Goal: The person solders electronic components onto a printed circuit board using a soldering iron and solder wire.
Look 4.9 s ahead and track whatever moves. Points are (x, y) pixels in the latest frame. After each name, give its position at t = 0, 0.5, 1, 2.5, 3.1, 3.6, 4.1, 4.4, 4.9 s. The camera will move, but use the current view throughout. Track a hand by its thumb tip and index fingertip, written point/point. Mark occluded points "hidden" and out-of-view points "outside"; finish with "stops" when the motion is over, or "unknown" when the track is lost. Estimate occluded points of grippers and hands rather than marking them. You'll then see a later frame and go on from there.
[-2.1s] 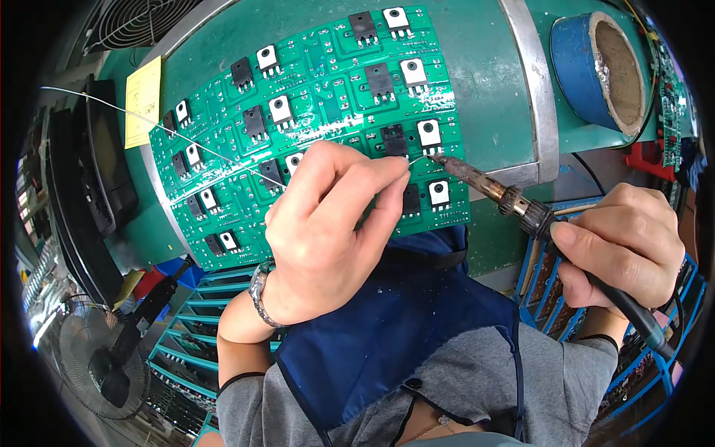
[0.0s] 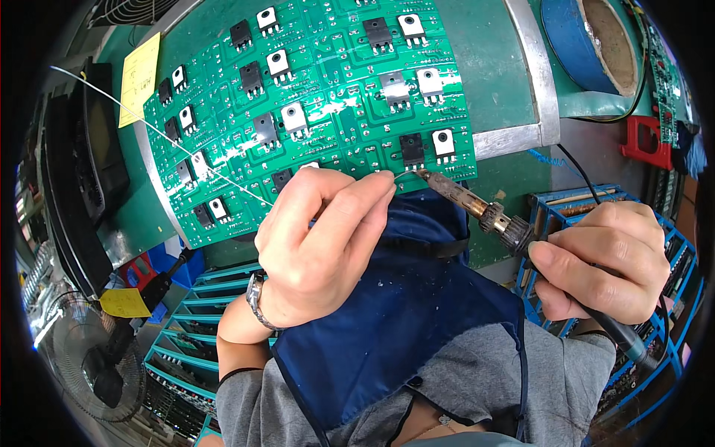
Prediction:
green circuit board panel: (311, 103) (311, 103) (311, 103) (311, 103) (311, 103) (311, 103) (311, 103) (301, 96) (293, 90)
soldering iron: (525, 241) (529, 241) (553, 248) (549, 232) (575, 245) (644, 150) (618, 163) (580, 164) (515, 130)
solder wire: (212, 170) (210, 166) (217, 167) (240, 143) (214, 168) (156, 189) (91, 200) (91, 204) (111, 203)
left hand: (374, 191)/(382, 176) (368, 197)/(377, 173) (377, 195)/(383, 177) (410, 181)/(427, 166) (368, 255)/(381, 231) (318, 287)/(329, 266) (174, 214)/(171, 205) (166, 204)/(158, 188) (183, 195)/(174, 176)
right hand: (532, 289)/(546, 254) (531, 293)/(547, 254) (554, 310)/(572, 262) (555, 289)/(570, 247) (576, 303)/(595, 258) (643, 135)/(649, 122) (623, 169)/(632, 140) (570, 165)/(569, 125) (479, 126)/(505, 88)

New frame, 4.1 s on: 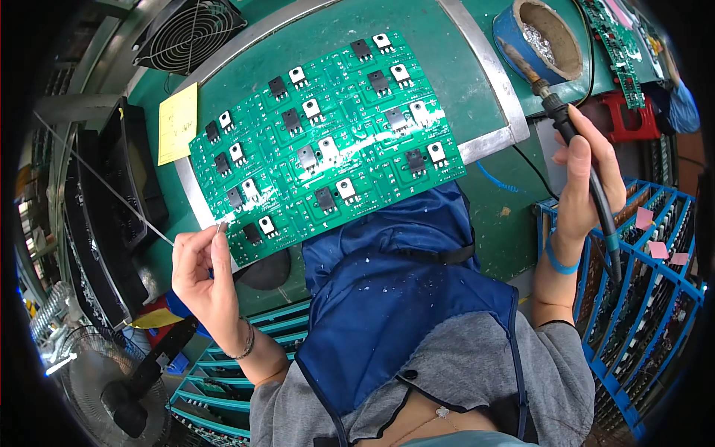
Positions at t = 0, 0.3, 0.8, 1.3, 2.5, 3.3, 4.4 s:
green circuit board panel: (330, 135) (327, 135) (318, 133) (315, 135) (317, 144) stops
soldering iron: (567, 131) (537, 142) (484, 133) (483, 114) (313, 141) (296, 148) (298, 148)
solder wire: (140, 217) (134, 226) (154, 227) (149, 214) (173, 146) stops
left hand: (220, 235)/(217, 227) (207, 231)/(199, 218) (224, 223)/(214, 209) (231, 224)/(223, 209) (235, 167)/(228, 144) (246, 167)/(234, 146) (228, 168)/(218, 156)
right hand: (572, 133)/(574, 109) (528, 144)/(521, 116) (458, 137)/(469, 104) (465, 128)/(470, 97) (330, 167)/(305, 123) (307, 180)/(288, 146) (309, 178)/(300, 139)

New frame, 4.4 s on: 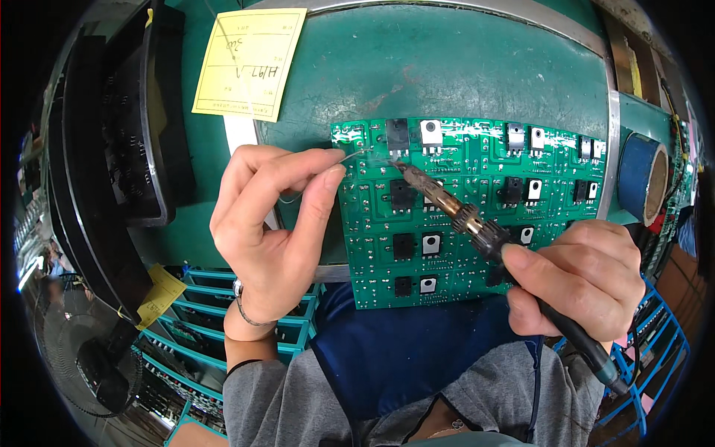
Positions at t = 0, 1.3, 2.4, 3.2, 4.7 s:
soldering iron: (500, 248) (513, 246) (524, 244) (522, 242) (534, 243)
solder wire: (250, 103) (256, 107) (272, 104) (274, 106) hidden
left hand: (335, 174)/(331, 156) (366, 181)/(372, 160) (377, 174)/(389, 156) (377, 173)/(388, 155) unknown
right hand: (503, 293)/(519, 254) (515, 285)/(530, 249) (527, 290)/(539, 251) (523, 289)/(538, 252) (534, 296)/(549, 253)

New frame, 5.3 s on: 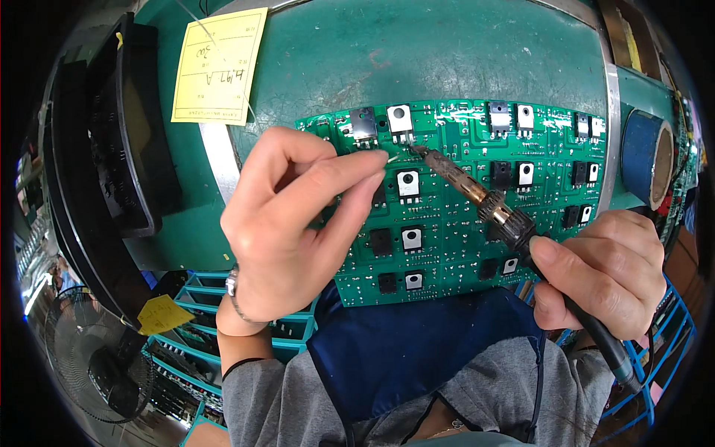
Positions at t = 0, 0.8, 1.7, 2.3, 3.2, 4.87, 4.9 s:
soldering iron: (524, 239) (488, 311) (463, 298) (469, 301) (482, 293) (497, 291) (497, 291)
solder wire: (248, 107) (213, 187) (219, 184) (214, 174) (230, 172) (238, 179) (239, 177)
left hand: (361, 178)/(371, 155) (330, 229)/(324, 221) (334, 218)/(330, 211) (337, 220)/(335, 205) (349, 214)/(353, 203) (364, 213)/(370, 202) (364, 213)/(371, 201)
right hand: (526, 297)/(542, 251) (484, 358)/(502, 326) (455, 346)/(479, 310) (459, 353)/(483, 313) (473, 350)/(495, 307) (487, 342)/(512, 305) (488, 342)/(512, 306)

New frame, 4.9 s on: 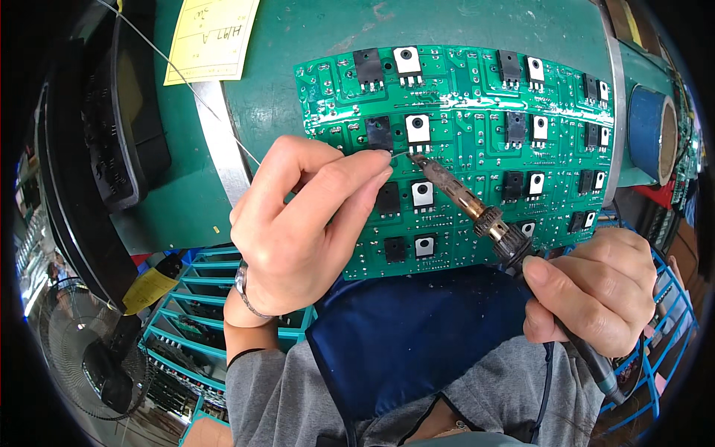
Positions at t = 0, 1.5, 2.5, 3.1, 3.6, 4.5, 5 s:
green circuit board panel: (471, 158) (471, 158) (481, 165) (510, 122) (507, 102) stops
soldering iron: (521, 255) (533, 252) (625, 239) (635, 148) (630, 231) (522, 252) (517, 255)
solder wire: (229, 133) (243, 126) (189, 213) (192, 159) (190, 99) (225, 128) (243, 126)
left hand: (367, 174)/(374, 157) (385, 176)/(398, 159) (312, 227)/(304, 225) (324, 191)/(319, 182) (349, 187)/(347, 172) (372, 178)/(377, 162) (376, 171)/(384, 155)
right hand: (512, 316)/(539, 270) (528, 311)/(550, 267) (628, 289)/(639, 236) (645, 166)/(637, 131) (638, 259)/(639, 209) (515, 294)/(532, 262) (513, 294)/(527, 267)

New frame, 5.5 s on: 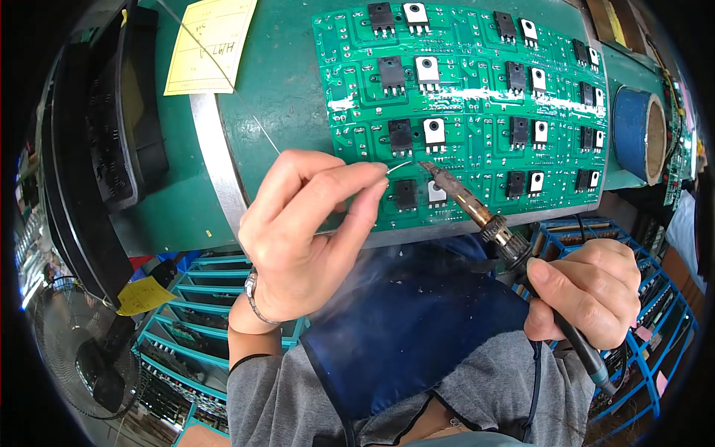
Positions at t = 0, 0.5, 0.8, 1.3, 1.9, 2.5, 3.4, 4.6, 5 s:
soldering iron: (522, 259) (515, 257) (508, 247) (507, 245) (528, 251) (522, 244) (521, 247) (538, 245) (530, 248)
solder wire: (257, 121) (250, 122) (259, 117) (264, 108) (263, 109) (268, 102) (278, 98) (256, 128) (258, 134)
left hand: (366, 184)/(375, 164) (363, 183)/(368, 166) (370, 181)/(375, 163) (373, 180)/(380, 159) (386, 181)/(393, 163) (388, 175)/(400, 156) (391, 187)/(404, 165) (402, 168)/(411, 158) (408, 171)/(418, 158)
right hand: (514, 310)/(531, 268) (511, 308)/(524, 267) (505, 295)/(520, 258) (514, 291)/(525, 256) (521, 305)/(536, 261) (520, 293)/(534, 254) (527, 287)/(539, 257) (536, 296)/(554, 254) (523, 310)/(542, 259)

